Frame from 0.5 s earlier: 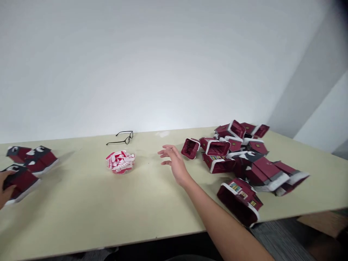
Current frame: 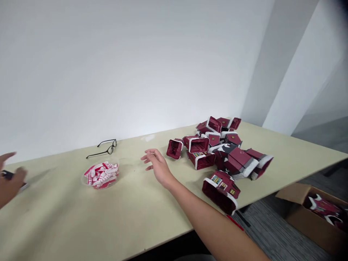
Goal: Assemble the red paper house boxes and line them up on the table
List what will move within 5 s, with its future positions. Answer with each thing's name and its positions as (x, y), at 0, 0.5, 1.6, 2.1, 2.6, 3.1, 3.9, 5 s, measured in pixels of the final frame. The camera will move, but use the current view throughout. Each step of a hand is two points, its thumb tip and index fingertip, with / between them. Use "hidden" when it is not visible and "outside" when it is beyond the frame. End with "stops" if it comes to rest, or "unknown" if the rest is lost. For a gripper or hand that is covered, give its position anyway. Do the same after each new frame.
red paper house: (175, 149) (176, 145) (158, 149) (156, 151) (155, 151) (150, 154) (152, 149) (151, 148)
red and white striped paper awning: hidden hidden hidden hidden hidden (124, 148) (147, 149) (148, 148)
right hand: (148, 151)/(145, 153) (167, 150)/(168, 144) (154, 147)/(161, 145) (152, 149)/(158, 147) (151, 149)/(157, 147) (147, 151)/(153, 150) (148, 152)/(160, 146) (149, 154)/(161, 144)

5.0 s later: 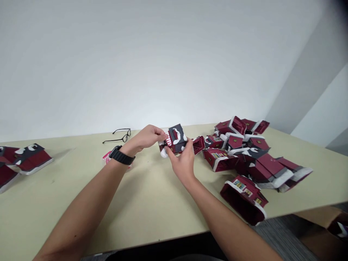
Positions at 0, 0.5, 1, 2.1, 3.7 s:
red paper house: (174, 141) (173, 142) (168, 145) outside outside
right hand: (167, 146)/(180, 138) (165, 147)/(176, 142) (169, 143)/(170, 140) (174, 144)/(171, 145) (187, 143)/(189, 138)

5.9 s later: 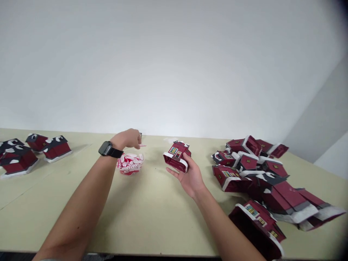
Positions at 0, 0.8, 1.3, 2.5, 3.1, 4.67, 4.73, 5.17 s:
red paper house: (177, 157) (178, 155) (181, 156) (170, 188) (117, 191) hidden hidden hidden
red paper house: (230, 178) (230, 178) (230, 178) (230, 178) (230, 178) (246, 184) (245, 183) (199, 150)
red and white striped paper awning: hidden (179, 148) (182, 147) (162, 185) (105, 189) hidden hidden hidden
right hand: (183, 153)/(178, 151) (183, 152)/(181, 148) (185, 150)/(181, 148) (190, 151)/(182, 150) (185, 153)/(180, 152) (181, 164)/(183, 157) (179, 165)/(182, 157) (179, 162)/(177, 159)

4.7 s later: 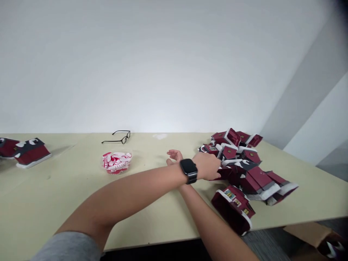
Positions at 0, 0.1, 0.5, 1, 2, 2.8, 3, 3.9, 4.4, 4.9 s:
red paper house: (225, 173) (225, 172) (185, 145) (161, 161) (163, 158) (175, 147) (174, 147) (168, 152) (167, 153) (104, 195)
red and white striped paper awning: hidden hidden hidden hidden (150, 149) (168, 148) (168, 147) (168, 149) hidden hidden
left hand: (220, 174)/(215, 172) (217, 170)/(215, 172) (177, 138)/(176, 141) (144, 144)/(138, 147) (150, 150)/(147, 154) (172, 143)/(167, 144) (171, 143)/(166, 144) (171, 144)/(173, 149) (172, 149)/(168, 147) (111, 188)/(112, 176)
right hand: (168, 160)/(170, 152) (167, 160)/(170, 153) (166, 158)/(164, 155) (165, 150)/(161, 152) (166, 154)/(169, 150) (171, 151)/(184, 141) (170, 151)/(183, 141) (168, 149)/(175, 144) (164, 155)/(171, 145) (159, 152)/(161, 143)

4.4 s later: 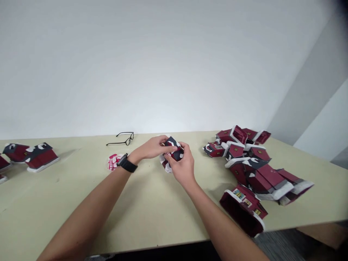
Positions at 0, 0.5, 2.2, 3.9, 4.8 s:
red paper house: (172, 153) (109, 199) outside stops
red paper house: (243, 209) (243, 209) (181, 162) (169, 156) (167, 158)
left hand: (177, 149)/(173, 147) (118, 191)/(117, 178) (181, 169)/(175, 163) (134, 160)/(129, 158) (143, 152)/(143, 153)
right hand: (168, 155)/(175, 145) (164, 153)/(165, 143) (156, 178)/(151, 171) (168, 154)/(167, 153) (163, 158)/(167, 154)

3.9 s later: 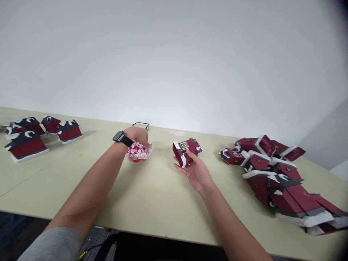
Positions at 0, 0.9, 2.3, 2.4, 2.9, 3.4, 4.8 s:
red paper house: (186, 152) (184, 153) (185, 151) (185, 152) (181, 152) (183, 150) (74, 145)
red and white striped paper awning: hidden (165, 141) (189, 146) (189, 146) (186, 146) (186, 147) hidden
left hand: (150, 149)/(144, 146) (161, 143)/(160, 144) (182, 141)/(190, 150) (184, 142)/(192, 150) (186, 142)/(184, 141) (191, 142)/(192, 144) (81, 150)/(82, 138)

